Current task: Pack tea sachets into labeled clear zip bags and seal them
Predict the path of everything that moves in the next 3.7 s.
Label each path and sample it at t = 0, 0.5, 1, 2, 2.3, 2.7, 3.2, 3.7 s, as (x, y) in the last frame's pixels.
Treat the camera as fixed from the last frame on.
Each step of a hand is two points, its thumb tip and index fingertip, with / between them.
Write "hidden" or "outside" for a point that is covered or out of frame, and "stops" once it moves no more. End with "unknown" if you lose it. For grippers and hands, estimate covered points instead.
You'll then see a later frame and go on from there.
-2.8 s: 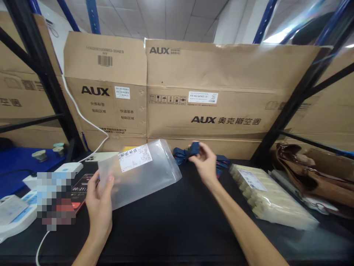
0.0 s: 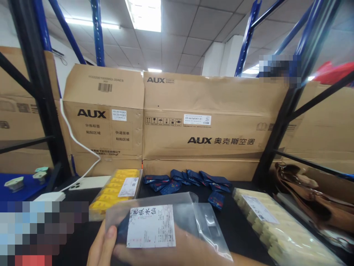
clear zip bag with white label: hidden (167, 231) (159, 227) (145, 219) (149, 220) (153, 226) (151, 236) (151, 233)
dark blue tea sachet: hidden (126, 222) (119, 222) (107, 223) (112, 223) (115, 225) stops
dark blue tea sachet: (216, 199) (216, 199) (216, 199) (208, 197) (204, 199) (205, 202) (225, 205) (213, 208)

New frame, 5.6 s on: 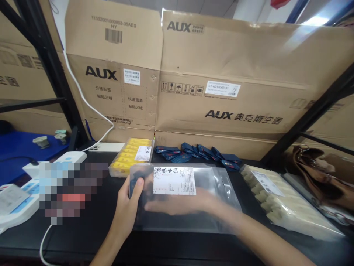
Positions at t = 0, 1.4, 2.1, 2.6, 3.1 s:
clear zip bag with white label: (181, 198) (154, 174) (157, 177) (157, 179) (157, 182)
dark blue tea sachet: (143, 184) (118, 180) (123, 180) (123, 179) (125, 182)
dark blue tea sachet: (147, 203) (127, 197) (130, 196) (132, 196) (133, 200)
dark blue tea sachet: hidden hidden (197, 162) (216, 150) (210, 160)
left hand: (143, 174)/(146, 172) (132, 169)/(129, 170) (134, 171)/(131, 170) (136, 171)/(131, 170) (137, 173)/(130, 171)

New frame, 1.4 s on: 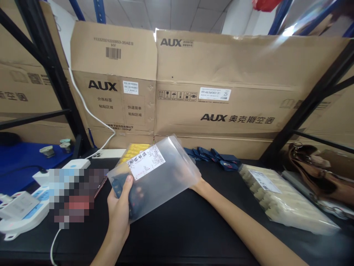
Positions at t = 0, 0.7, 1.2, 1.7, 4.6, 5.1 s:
clear zip bag with white label: (155, 177) (158, 180) (158, 182) (158, 185) (156, 179) (155, 179)
dark blue tea sachet: hidden (196, 164) (212, 152) (206, 161) (135, 210) (136, 211)

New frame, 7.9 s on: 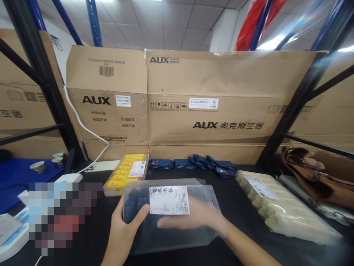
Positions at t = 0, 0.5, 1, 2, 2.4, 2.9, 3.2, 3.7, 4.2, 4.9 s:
clear zip bag with white label: (170, 216) (177, 217) (163, 201) (146, 189) (149, 194) (150, 197) (153, 201) (175, 217) (177, 219) (151, 192)
dark blue tea sachet: (136, 197) (138, 199) (126, 197) (115, 195) (116, 197) (116, 198) (119, 198) (139, 199) (140, 201) (119, 196)
dark blue tea sachet: (134, 215) (133, 215) (132, 216) (123, 211) (125, 213) (124, 215) hidden hidden hidden (126, 212)
dark blue tea sachet: (140, 236) (141, 239) (137, 232) (129, 224) (131, 227) (131, 229) (135, 231) (142, 242) (144, 246) (132, 225)
dark blue tea sachet: (150, 201) (152, 202) (141, 194) (128, 188) (129, 191) (130, 192) (134, 194) hidden hidden hidden
dark blue tea sachet: (181, 163) (181, 163) (182, 165) (184, 167) (203, 153) (195, 164) (188, 181) (158, 217) (157, 221) (136, 204)
left hand: (149, 202)/(139, 194) (147, 200)/(142, 193) (141, 197)/(135, 189) (131, 193)/(127, 185) (134, 194)/(126, 187) (136, 196)/(125, 187) (140, 199)/(127, 188) (155, 207)/(144, 187) (159, 217)/(145, 187) (136, 195)/(130, 186)
right hand: (160, 230)/(151, 210) (152, 234)/(148, 207) (185, 174)/(180, 171) (181, 175)/(179, 165) (197, 162)/(202, 147) (193, 175)/(196, 157) (196, 196)/(183, 171) (159, 217)/(152, 200) (158, 218)/(153, 228) (189, 169)/(188, 157)

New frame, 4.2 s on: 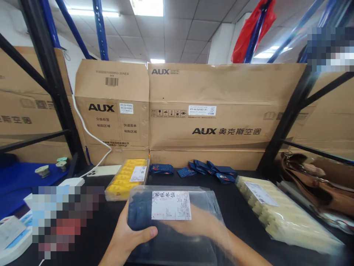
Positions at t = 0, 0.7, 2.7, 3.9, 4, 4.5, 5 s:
clear zip bag with white label: (176, 223) (151, 197) (147, 196) (151, 200) (152, 201) (157, 207) (172, 218)
dark blue tea sachet: (141, 205) (119, 200) (115, 200) (119, 202) (119, 201) (122, 203) (135, 206)
dark blue tea sachet: (144, 250) (132, 230) (129, 229) (132, 233) (132, 234) (134, 236) (141, 245)
dark blue tea sachet: (157, 225) (136, 209) (132, 208) (136, 215) (137, 215) (141, 218) (146, 220)
dark blue tea sachet: (186, 172) (190, 171) hidden (196, 167) (196, 168) (189, 185) (160, 236)
left hand: (158, 221)/(146, 191) (136, 199)/(130, 191) (133, 197)/(127, 191) (139, 202)/(128, 190) (139, 201)/(128, 190) (141, 203)/(129, 189) (157, 215)/(142, 194)
right hand: (158, 222)/(153, 232) (188, 175)/(188, 162) unknown

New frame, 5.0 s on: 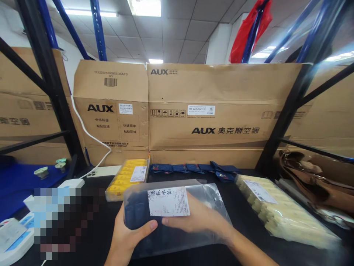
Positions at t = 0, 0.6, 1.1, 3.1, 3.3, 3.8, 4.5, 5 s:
clear zip bag with white label: (173, 217) (172, 212) (154, 195) (156, 200) (157, 200) (154, 199) stops
dark blue tea sachet: (137, 205) (135, 204) (121, 199) (122, 202) (123, 203) (121, 202) stops
dark blue tea sachet: (143, 244) (141, 241) (133, 230) (133, 235) (134, 236) (131, 233) stops
dark blue tea sachet: (147, 220) (153, 222) (140, 207) (142, 212) (144, 212) (141, 210) (138, 209) (138, 208)
dark blue tea sachet: (161, 235) (156, 237) (145, 220) (146, 225) (148, 225) (146, 222) (143, 222) (143, 221)
dark blue tea sachet: hidden hidden (194, 179) (193, 178) (199, 167) (191, 167) stops
left hand: (159, 215)/(143, 194) (150, 208)/(141, 194) (137, 201)/(133, 193) (138, 203)/(132, 192) (136, 203)/(131, 193) (135, 201)/(131, 193) stops
right hand: (162, 224)/(155, 211) (177, 194)/(175, 198) (191, 187)/(192, 177) (193, 184)/(189, 173) (197, 172)/(196, 155) (201, 171)/(201, 152) (199, 173)/(199, 153) (200, 174)/(199, 153)

